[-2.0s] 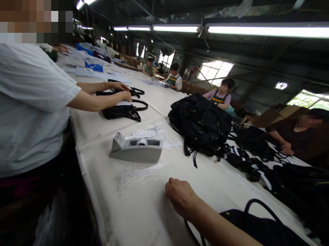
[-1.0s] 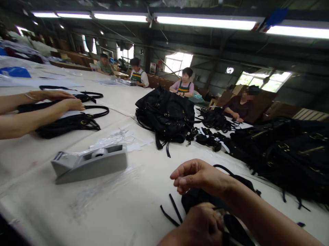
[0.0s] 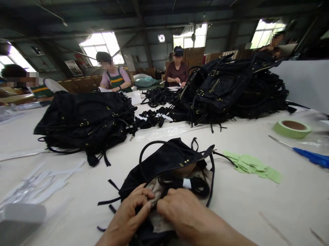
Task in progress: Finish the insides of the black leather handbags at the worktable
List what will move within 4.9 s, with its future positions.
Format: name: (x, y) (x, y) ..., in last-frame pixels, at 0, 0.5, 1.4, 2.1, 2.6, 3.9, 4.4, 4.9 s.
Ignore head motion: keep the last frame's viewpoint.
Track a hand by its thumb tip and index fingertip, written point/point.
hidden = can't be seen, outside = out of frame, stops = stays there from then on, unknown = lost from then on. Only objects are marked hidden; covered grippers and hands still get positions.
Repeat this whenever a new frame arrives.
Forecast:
black leather handbag: (164, 181) (165, 184) (165, 187) (165, 189) (164, 188) (159, 189) (164, 185) (161, 189)
left hand: (152, 200)/(146, 213) (151, 203)/(149, 212) (150, 202)/(149, 213) (151, 203)/(149, 215) (148, 205)/(148, 217) (147, 209)/(150, 210) (148, 207)/(147, 211) (148, 204)/(149, 212)
right hand: (167, 213)/(165, 215) (182, 185)/(175, 186) (185, 201)/(185, 206) (179, 202)/(175, 206) (172, 207)/(170, 213) (168, 203)/(168, 206) (169, 200)/(166, 203) (169, 204)/(169, 210)

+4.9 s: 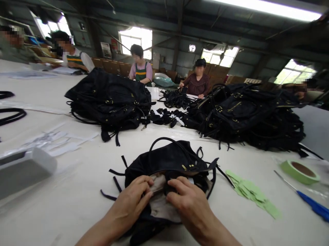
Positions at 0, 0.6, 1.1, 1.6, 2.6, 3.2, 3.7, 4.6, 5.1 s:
left hand: (151, 190)/(149, 197) (152, 189)/(149, 196) (154, 190)/(150, 196) (154, 191)/(150, 197) (155, 192)/(152, 197) (154, 195)/(154, 195) (148, 197)/(157, 199) (148, 197)/(152, 199) (149, 195)/(152, 199)
right hand: (170, 196)/(169, 202) (155, 199)/(159, 204) (158, 201)/(157, 204) (157, 200)/(158, 202) (156, 198)/(157, 195) (153, 197)/(154, 192) (158, 200)/(155, 199) (157, 199)/(155, 200) (158, 200)/(154, 201)

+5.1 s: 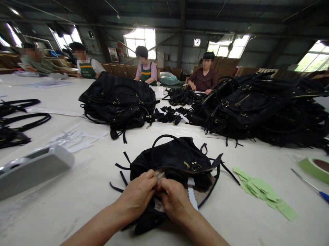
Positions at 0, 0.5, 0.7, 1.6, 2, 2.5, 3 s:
black leather handbag: (171, 174) (169, 177) (171, 176) (167, 174) (168, 170) stops
left hand: (152, 189)/(155, 193) (149, 191)/(154, 197) (148, 197)/(155, 200) (152, 181)/(153, 189) (156, 186)/(156, 189) (153, 190)/(158, 188) (152, 191)/(154, 181)
right hand: (161, 194)/(158, 195) (187, 180)/(188, 185) (202, 197)/(200, 204) (162, 185)/(158, 185) (160, 185)/(159, 187) (160, 187)/(160, 190) (162, 190)/(160, 192)

